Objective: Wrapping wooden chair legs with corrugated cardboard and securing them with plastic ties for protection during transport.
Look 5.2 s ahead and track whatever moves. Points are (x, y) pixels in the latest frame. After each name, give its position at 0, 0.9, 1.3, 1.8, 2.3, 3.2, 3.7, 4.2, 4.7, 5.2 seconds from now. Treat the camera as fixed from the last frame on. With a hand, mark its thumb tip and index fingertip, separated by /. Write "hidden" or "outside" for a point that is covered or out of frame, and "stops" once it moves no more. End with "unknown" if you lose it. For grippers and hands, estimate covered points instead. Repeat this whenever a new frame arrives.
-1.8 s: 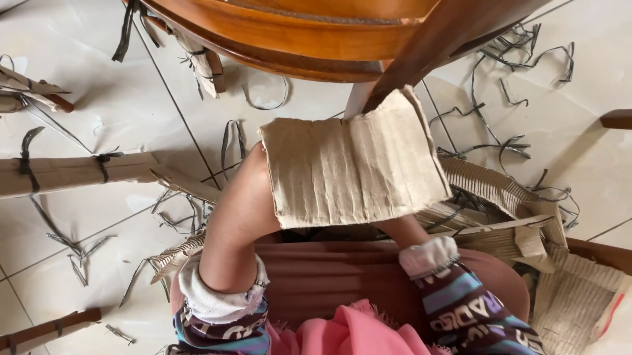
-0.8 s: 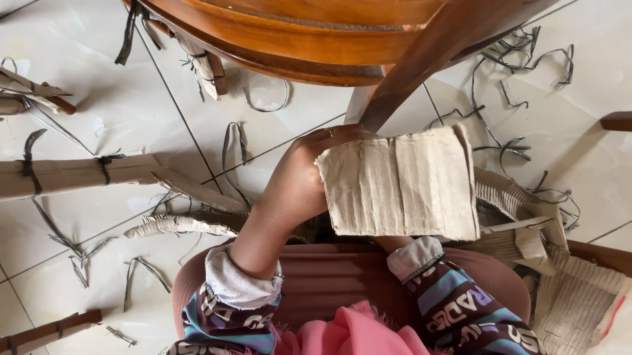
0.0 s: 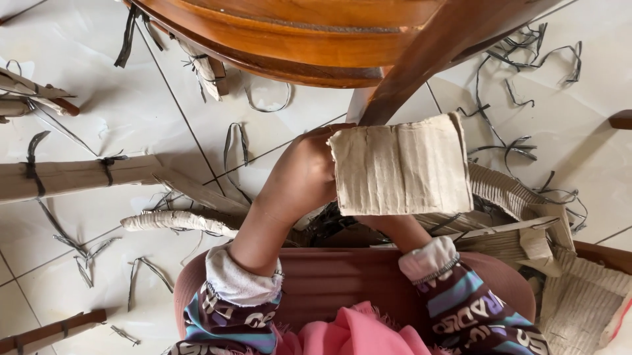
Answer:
corrugated cardboard sheet: (401, 166) (386, 154) (393, 141) (393, 139) (381, 131) (353, 118) (327, 129) (298, 143) (298, 126) (310, 132)
dark gray plastic tie: hidden hidden hidden (358, 191) (425, 164) (343, 119) (290, 90) (305, 81) (406, 113) (403, 125)
left hand: (371, 168)/(366, 143) (365, 157)/(361, 154) (363, 148)/(337, 160) (353, 159)/(329, 106) (367, 128)/(338, 97) (370, 97)/(345, 62) (368, 95)/(351, 86) (363, 97)/(342, 102) (359, 125)/(367, 123) (368, 128)/(387, 118)
right hand: (354, 197)/(356, 203) (327, 211)/(331, 214) (333, 226)/(332, 227) (375, 212)/(363, 194) (468, 154)/(459, 148) (358, 111)/(393, 82) (369, 95)/(410, 75) (385, 89)/(441, 101) (383, 88)/(427, 110) (435, 131)/(456, 148)

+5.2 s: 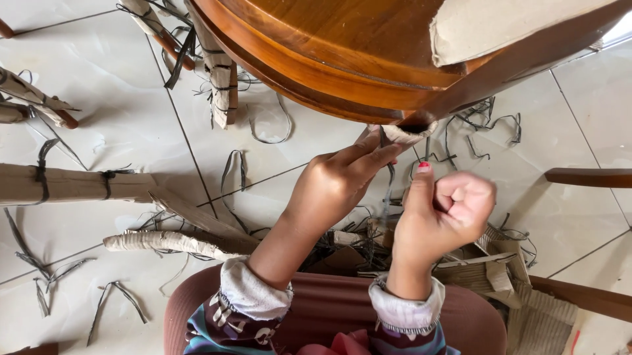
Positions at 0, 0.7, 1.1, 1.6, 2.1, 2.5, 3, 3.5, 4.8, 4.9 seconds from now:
dark gray plastic tie: (407, 158) (387, 169) (405, 170) (404, 166) (414, 173) (367, 150) (398, 143) (425, 162) (418, 166) (414, 167)
left hand: (380, 158)/(398, 151) (376, 164)/(402, 154) (398, 179)/(417, 173) (407, 154)/(424, 151) (409, 163)/(423, 164) (324, 190)/(350, 188) (406, 180)/(413, 182) (416, 163)/(433, 151) (395, 158)/(405, 143) (397, 153)/(405, 143)
right hand: (430, 166)/(447, 178) (403, 136)/(417, 129) (418, 130)/(439, 126) (406, 167)/(427, 141) (404, 148)/(407, 153) (385, 141)/(402, 156) (413, 164)/(395, 163) (422, 173)/(420, 172) (461, 196)/(460, 200) (445, 195)/(445, 199)

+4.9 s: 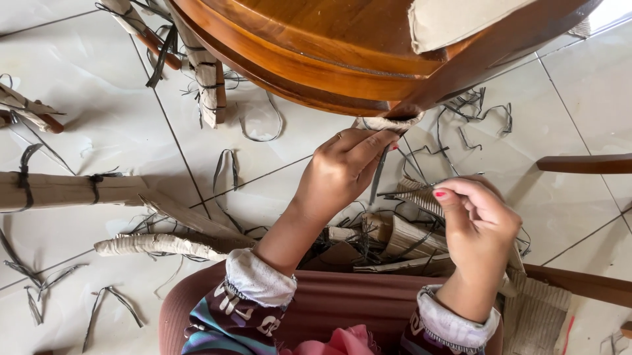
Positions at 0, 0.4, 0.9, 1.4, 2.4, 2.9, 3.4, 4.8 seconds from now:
dark gray plastic tie: (405, 158) (394, 144) (396, 144) (399, 146) (383, 133) (383, 127) (381, 132) (384, 136)
left hand: (387, 144)/(395, 134) (391, 139)/(394, 141) (387, 141)/(394, 141) (391, 140)/(396, 137) (336, 109)/(346, 123) (333, 113)/(342, 115) (338, 114)/(343, 115) (382, 134)/(381, 137)
right hand: (437, 184)/(437, 189) (397, 140)/(402, 141) (412, 148)/(419, 129) (431, 162)/(429, 156) (410, 150)/(419, 181) (425, 137)/(432, 160) (374, 164)/(387, 204) (406, 137)/(406, 183)

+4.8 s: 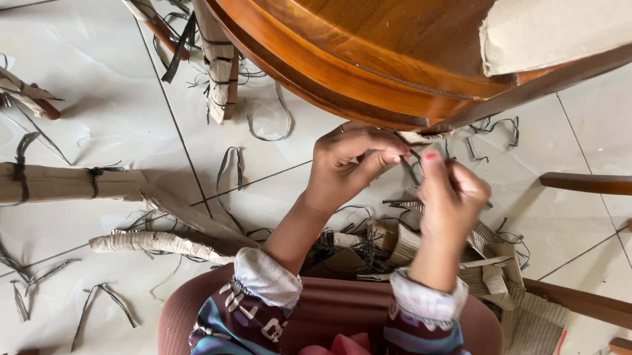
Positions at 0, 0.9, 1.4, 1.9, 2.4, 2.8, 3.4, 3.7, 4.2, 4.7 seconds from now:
dark gray plastic tie: (409, 150) (416, 135) (413, 136) (394, 136) (397, 138) (401, 143) (403, 148) (407, 147) (396, 143) (399, 141)
left hand: (411, 149)/(410, 152) (400, 156)/(404, 151) (398, 153)/(402, 151) (391, 154)/(390, 137) (395, 152)/(363, 139) (390, 155)/(365, 105) (395, 160)/(372, 112) (397, 160)/(372, 107) (386, 152)/(366, 118) (372, 145)/(354, 129)
right hand: (428, 151)/(424, 198) (414, 173)/(444, 154) (406, 153)/(410, 155) (422, 148)/(411, 146) (416, 148)/(404, 148) (408, 153)/(402, 152) (401, 156)/(404, 156) (406, 155)/(407, 154) (390, 154)/(392, 154) (433, 153)/(433, 153)

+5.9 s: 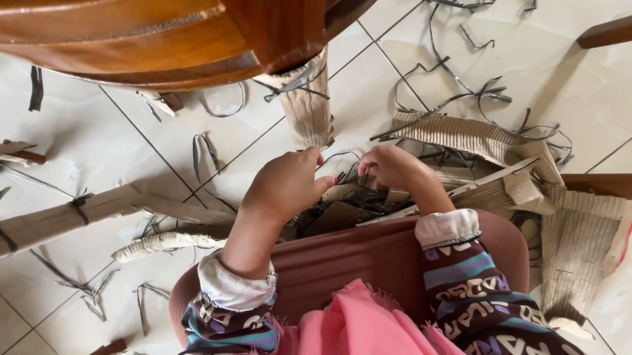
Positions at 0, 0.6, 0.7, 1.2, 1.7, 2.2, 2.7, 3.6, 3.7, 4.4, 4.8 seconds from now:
dark gray plastic tie: hidden hidden hidden (382, 151) (337, 154) (391, 64) (293, 84) (317, 143) (315, 146) (321, 140) (319, 125)
left hand: (336, 180)/(317, 166) (331, 183)/(316, 166) (331, 183)/(317, 166) (331, 184)/(316, 166) (331, 183)/(316, 166) (296, 159)/(284, 139) (288, 101)/(292, 73) (313, 141)/(323, 134) (314, 141)/(324, 133) (318, 136)/(312, 129) (309, 122)/(306, 118)
right hand: (369, 169)/(361, 174) (364, 218)/(356, 196) (362, 207)/(361, 199) (399, 151)/(393, 134) (346, 167)/(345, 168) (427, 91)/(413, 98) (343, 67)/(341, 83) (315, 158)/(310, 155) (310, 161)/(304, 152) (325, 136)/(323, 146) (319, 132)/(310, 144)

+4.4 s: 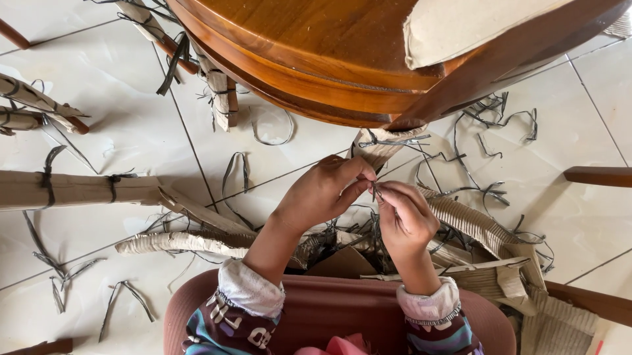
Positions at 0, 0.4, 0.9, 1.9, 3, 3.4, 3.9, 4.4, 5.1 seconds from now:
dark gray plastic tie: (374, 188) (375, 176) (370, 177) (348, 168) (362, 162) (362, 164) (364, 164) (361, 162) (348, 156)
left hand: (371, 184)/(371, 177) (367, 172)/(368, 168) (345, 180)/(352, 188) (313, 152)/(332, 165) (327, 128)/(327, 127) (329, 127)/(326, 127) (326, 126)/(326, 126) (328, 128)/(325, 131) (364, 170)/(356, 163)
right hand: (377, 187)/(374, 194) (372, 181)/(362, 189) (374, 187)/(370, 192) (382, 184)/(374, 180) (379, 182)/(378, 195) (358, 217)/(354, 228) (381, 182)/(376, 184) (372, 183)/(369, 201) (364, 178)/(361, 190)

